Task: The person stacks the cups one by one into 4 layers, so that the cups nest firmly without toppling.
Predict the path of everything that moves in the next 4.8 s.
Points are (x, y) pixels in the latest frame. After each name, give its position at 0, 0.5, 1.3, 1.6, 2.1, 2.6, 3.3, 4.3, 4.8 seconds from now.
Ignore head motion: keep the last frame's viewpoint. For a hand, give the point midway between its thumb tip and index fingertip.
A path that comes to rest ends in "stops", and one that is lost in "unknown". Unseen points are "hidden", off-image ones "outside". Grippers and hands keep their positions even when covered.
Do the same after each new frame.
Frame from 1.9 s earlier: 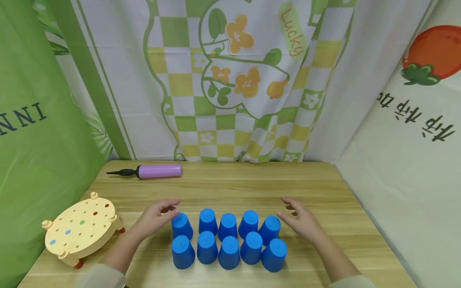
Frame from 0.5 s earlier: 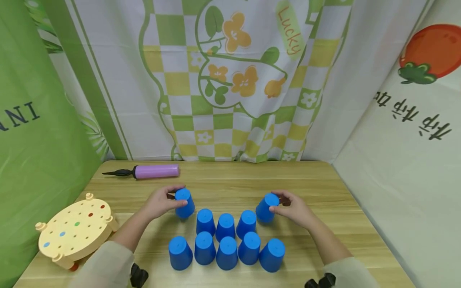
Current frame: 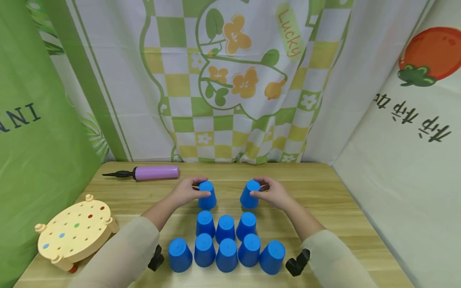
blue plastic cup: (207, 195) (215, 199) stops
blue plastic cup: (250, 194) (237, 199) stops
blue plastic cup: (205, 223) (205, 223) (205, 223) (205, 223) (205, 223) (205, 223) (195, 204) (199, 201) (199, 201)
blue plastic cup: (246, 224) (246, 224) (246, 224) (246, 224) (246, 224) (246, 224) (246, 224) (255, 209) (254, 202)
left hand: (213, 185) (222, 189) (223, 190) (215, 190) (209, 206) (210, 215) (199, 194) (202, 191) (202, 191)
right hand: (255, 186) (241, 191) (239, 191) (245, 191) (250, 208) (251, 217) (251, 218) (260, 200) (259, 193)

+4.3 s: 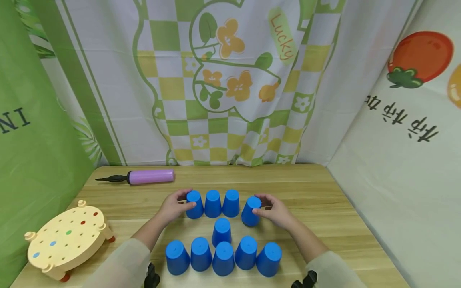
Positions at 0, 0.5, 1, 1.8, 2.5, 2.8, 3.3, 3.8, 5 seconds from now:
blue plastic cup: (177, 258) (177, 258) (177, 258) (177, 258) (178, 257) (177, 255) (174, 218) (196, 190) (206, 186)
blue plastic cup: (269, 259) (269, 259) (269, 259) (269, 259) (268, 259) (269, 258) (271, 226) (253, 193) (242, 186)
left hand: (197, 194) (197, 194) (195, 193) (180, 231) (183, 245) (181, 242) (178, 207) (199, 181) (209, 175)
right hand: (256, 202) (255, 195) (258, 194) (271, 229) (274, 248) (274, 247) (277, 216) (259, 184) (248, 175)

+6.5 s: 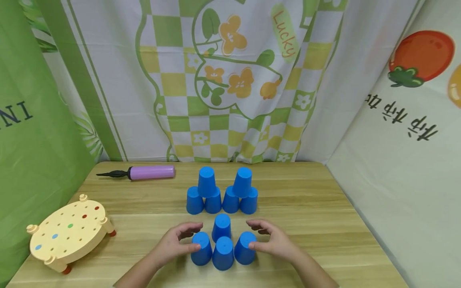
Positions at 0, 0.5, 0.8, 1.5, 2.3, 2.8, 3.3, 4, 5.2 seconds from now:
blue plastic cup: (245, 248) (245, 247) (246, 248) (245, 187) (229, 164) (226, 173) (225, 175) (224, 179) (223, 181)
right hand: (250, 231) (247, 238) (248, 237) (254, 177) (235, 155) (230, 163) (229, 166) (226, 170) (236, 163)

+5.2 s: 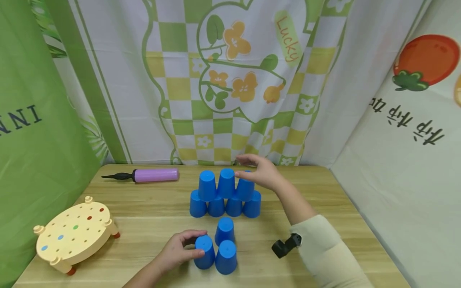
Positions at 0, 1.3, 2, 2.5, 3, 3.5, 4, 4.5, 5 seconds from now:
blue plastic cup: (205, 252) (204, 252) (201, 223) (208, 172) (216, 161) stops
blue plastic cup: (226, 257) (226, 257) (244, 224) (247, 177) (242, 164) stops
left hand: (210, 238) (209, 239) (203, 211) (211, 162) (220, 149) (222, 149) (219, 151) (199, 168) (195, 187)
right hand: (239, 166) (228, 247) (248, 213) (252, 167) (245, 153) (244, 152) (246, 152) (254, 165) (246, 194)

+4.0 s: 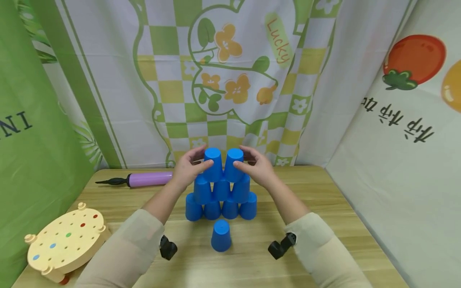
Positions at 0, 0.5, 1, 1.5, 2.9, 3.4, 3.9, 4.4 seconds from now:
blue plastic cup: (221, 236) (221, 236) (221, 236) (221, 236) (224, 206) (227, 154) (223, 137) (222, 138)
left hand: (213, 153) (194, 171) (191, 190) (194, 196) stops
right hand: (240, 154) (248, 166) (241, 196) (228, 217) (230, 195) (235, 141) (227, 125) (227, 125)

